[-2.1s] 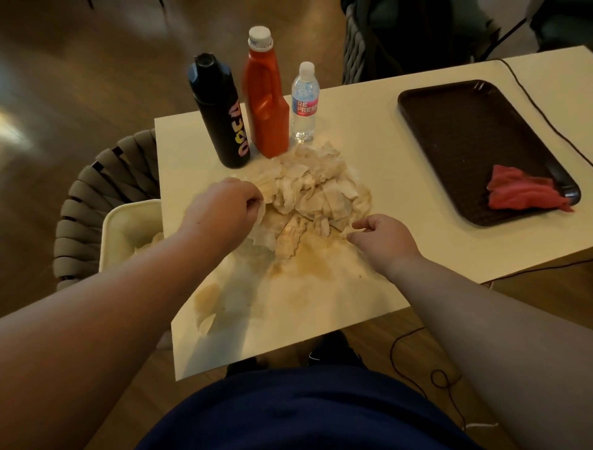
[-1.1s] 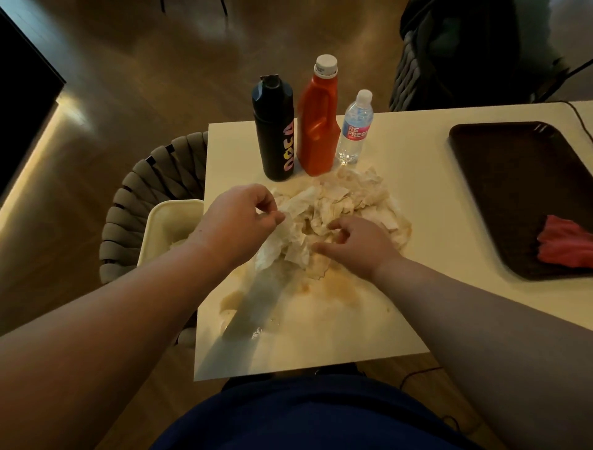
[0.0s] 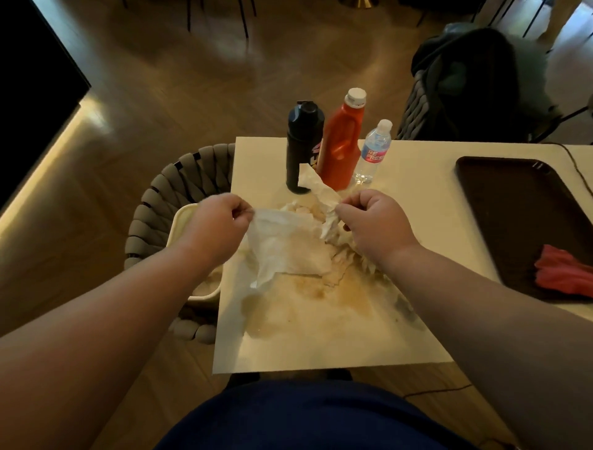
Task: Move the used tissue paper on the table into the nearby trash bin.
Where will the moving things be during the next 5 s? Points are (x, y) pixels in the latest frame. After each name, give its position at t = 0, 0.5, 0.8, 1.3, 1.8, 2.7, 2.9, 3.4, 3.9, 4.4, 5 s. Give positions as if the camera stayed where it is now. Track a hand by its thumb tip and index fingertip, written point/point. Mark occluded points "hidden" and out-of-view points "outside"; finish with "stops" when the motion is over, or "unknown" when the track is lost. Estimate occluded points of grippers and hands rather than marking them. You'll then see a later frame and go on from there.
flat white tissue sheet: (285, 244) (131, 230) (153, 256) (158, 257) (158, 257) hidden hidden hidden hidden hidden hidden
twisted white tissue: (326, 202) (230, 209) (228, 222) (238, 236) (193, 236) (203, 245) (203, 245) (203, 245) hidden hidden hidden
crumpled stained tissue: hidden hidden hidden hidden hidden (260, 250) (264, 252) (276, 244) (241, 231) (195, 244) (196, 261)
small white tissue wad: hidden hidden hidden hidden hidden (316, 257) (316, 257) (314, 258) (306, 239) (283, 218) (260, 239)
left hand: (250, 211)/(253, 209) (131, 185)/(140, 187) (158, 213)/(165, 213) (188, 249)/(176, 224) (163, 240)/(161, 226) (253, 253)/(252, 230) (259, 255)/(262, 235) (268, 240)/(268, 225) (232, 230)/(230, 219) (188, 234)/(185, 221) (194, 256)/(177, 232)
right hand: (339, 203)/(335, 208) (239, 194)/(235, 200) (229, 205)/(226, 210) (239, 217)/(237, 221) (201, 234)/(203, 232) (346, 239)/(343, 236) (361, 253)/(357, 250) (315, 262)/(318, 248) (320, 238)/(320, 241) (300, 218)/(300, 222) (279, 232)/(282, 239)

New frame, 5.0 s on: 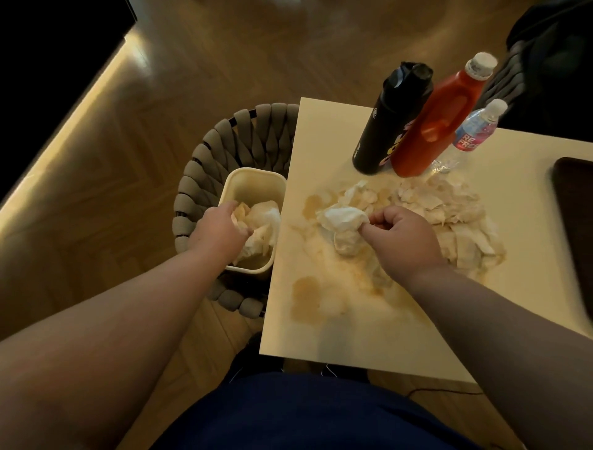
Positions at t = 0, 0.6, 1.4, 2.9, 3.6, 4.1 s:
small white tissue wad: (343, 225) (271, 223) (259, 223) (275, 220) (275, 220) hidden
crumpled stained tissue: hidden hidden (353, 236) (386, 214) (374, 221) (387, 201)
soggy stained tissue: hidden hidden hidden (406, 262) (396, 261) (432, 227)
left hand: (252, 226)/(235, 197) (274, 235)/(273, 201) (247, 224)/(243, 193) (379, 214)/(378, 208) (366, 211)/(367, 206) (375, 188)/(374, 180)
right hand: (361, 219)/(363, 228) (279, 218)/(280, 225) (374, 256)/(373, 257) (451, 269)/(448, 260) (414, 252)/(409, 255) (454, 219)/(451, 220)

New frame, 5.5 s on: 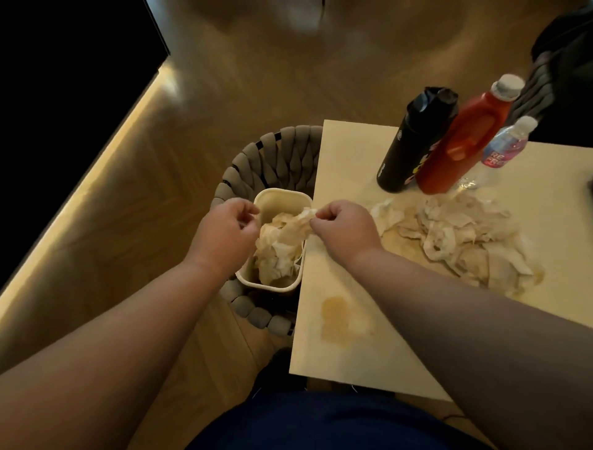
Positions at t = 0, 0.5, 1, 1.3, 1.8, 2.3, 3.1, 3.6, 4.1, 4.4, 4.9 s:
soggy stained tissue: (293, 229) (286, 243) (286, 243) (286, 243) (286, 243) hidden hidden hidden hidden hidden hidden
long white tissue strip: (439, 238) (439, 238) (439, 238) (439, 238) (439, 241) (455, 240) (414, 213) (353, 220) (299, 223) (300, 233) (315, 228)
folded white tissue: hidden hidden hidden (495, 264) (493, 258) (528, 268) (489, 245) (433, 231) (395, 211) (379, 215) (399, 223)
left hand: (255, 217)/(259, 210) (274, 229)/(276, 218) (405, 238)/(406, 227) (435, 255)/(434, 242) (448, 256)/(443, 233) (457, 238)/(455, 233) (415, 172)/(415, 168) (335, 174)/(337, 172) (256, 182)/(260, 183) (282, 256)/(278, 233) (306, 230)/(305, 234)
right hand: (316, 216)/(314, 218) (338, 233)/(345, 216) (507, 283)/(514, 269) (501, 296)/(504, 289) (504, 273)/(494, 265) (545, 284)/(540, 270) (519, 226)/(508, 222) (465, 200)/(457, 195) (429, 173)/(421, 169) (411, 181)/(406, 178) (433, 196)/(428, 193)

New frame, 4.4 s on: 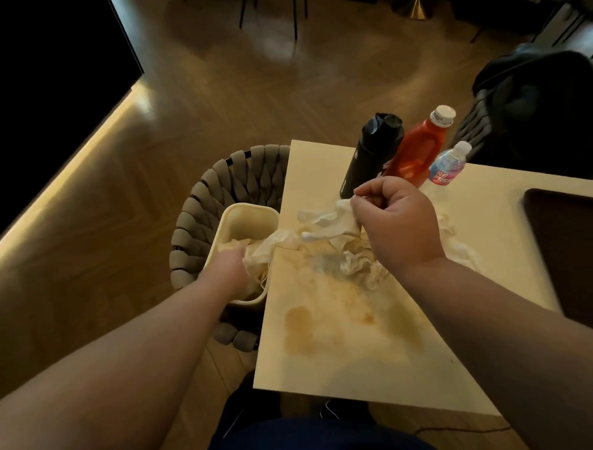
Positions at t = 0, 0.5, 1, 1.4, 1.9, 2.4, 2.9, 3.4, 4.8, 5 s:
long white tissue strip: (267, 247) (281, 242) (250, 264) (250, 266) (250, 268) (250, 272) hidden hidden hidden hidden
folded white tissue: (331, 224) (351, 232) (350, 236) (361, 233) (358, 229) (252, 225) (258, 241) (254, 225) stops
thin stained tissue: hidden hidden hidden hidden hidden (345, 229) (345, 229) (345, 229) (362, 214) (360, 212)
left hand: (248, 269)/(245, 247) (271, 243)/(272, 248) (241, 262)/(233, 246) (363, 240)/(355, 196) (344, 216)/(344, 210) (243, 217)/(242, 220) (257, 257)/(247, 221) (353, 237)/(353, 219) (351, 209)/(351, 205) (347, 208)/(346, 205)
right hand: (359, 194)/(355, 191) (381, 208)/(377, 205) (380, 213)/(376, 211) (382, 210)/(382, 206) (401, 220)/(401, 214) (391, 233)/(394, 230) (423, 254)/(423, 248) (430, 261)/(435, 250) (402, 251)/(408, 249) (397, 254)/(399, 257)

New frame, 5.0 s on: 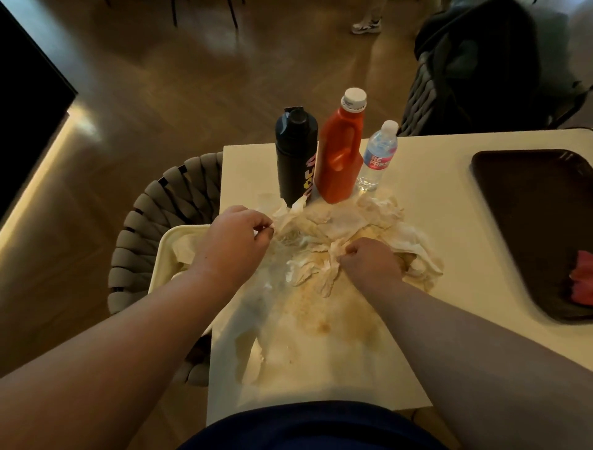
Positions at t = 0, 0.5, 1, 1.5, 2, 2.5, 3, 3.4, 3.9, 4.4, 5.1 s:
thin stained tissue: (290, 219) (268, 215) (262, 223) (174, 253) (177, 272) hidden hidden hidden hidden hidden hidden
damp crumpled tissue: (334, 262) (331, 245) (331, 244) (287, 258) (243, 278) (187, 275) (187, 275) (187, 275) (187, 275) (187, 275) hidden
small tissue scrap: (301, 271) (301, 271) (301, 271) (301, 271) (301, 271) (301, 271) (301, 271) (330, 262) (334, 259) (333, 250) (168, 274)
small crumpled tissue ball: hidden hidden hidden hidden hidden hidden hidden (433, 326) (432, 316) (414, 283) (271, 257)
left hand: (269, 221)/(270, 216) (251, 220)/(251, 215) (244, 226)/(245, 221) (155, 260)/(161, 260) (150, 278)/(147, 260) (120, 309)/(116, 281) (256, 286)/(255, 273) (332, 273)/(328, 252) (328, 255)/(331, 250) (326, 242)/(328, 233) (155, 261)/(152, 252)
right hand: (342, 253)/(347, 254) (349, 236)/(346, 241) (349, 234)/(349, 241) (297, 241)/(297, 244) (243, 267)/(243, 273) (194, 286)/(198, 271) (366, 277)/(370, 263) (448, 305)/(456, 293) (425, 321)/(438, 309) (413, 283)/(416, 275) (273, 247)/(274, 239)

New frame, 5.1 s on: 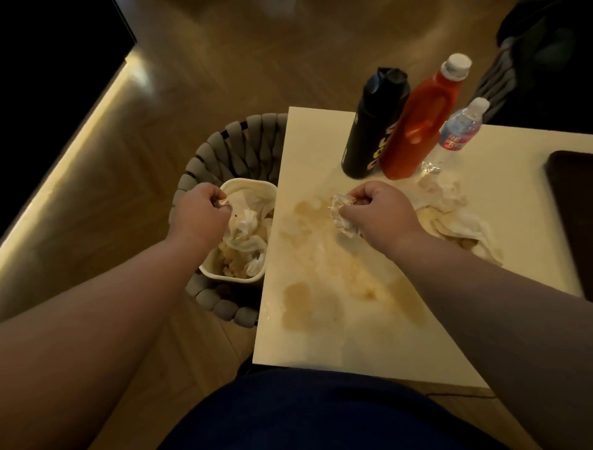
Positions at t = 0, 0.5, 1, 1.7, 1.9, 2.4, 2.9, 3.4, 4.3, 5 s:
small tissue scrap: (238, 215) (233, 230) hidden hidden hidden hidden hidden hidden hidden hidden
small crumpled tissue ball: (344, 213) (261, 221) (249, 251) hidden hidden hidden hidden hidden hidden hidden
soggy beige tissue: (421, 229) (421, 229) (421, 229) (421, 229) (434, 244) (416, 234) (405, 206) (267, 190) (260, 213) hidden
white tissue with brown debris: (466, 234) (466, 234) (466, 234) (466, 234) (469, 246) (487, 244) (455, 219) (369, 195) (334, 205) (321, 217)
left hand: (228, 202)/(224, 193) (209, 217)/(203, 198) (230, 229)/(226, 209) (439, 252)/(432, 234) (451, 255)/(446, 229) (418, 230)/(421, 229) (399, 189)/(402, 188) (257, 168)/(262, 167) (274, 219)/(263, 183) (306, 210)/(312, 193)
right hand: (345, 205)/(346, 198) (263, 218)/(266, 209) (313, 236)/(319, 221) (498, 270)/(513, 264) (490, 254)/(506, 248) (516, 251)/(513, 259) (487, 220)/(485, 232) (393, 193)/(391, 200) (354, 202)/(353, 212) (339, 210)/(340, 206)

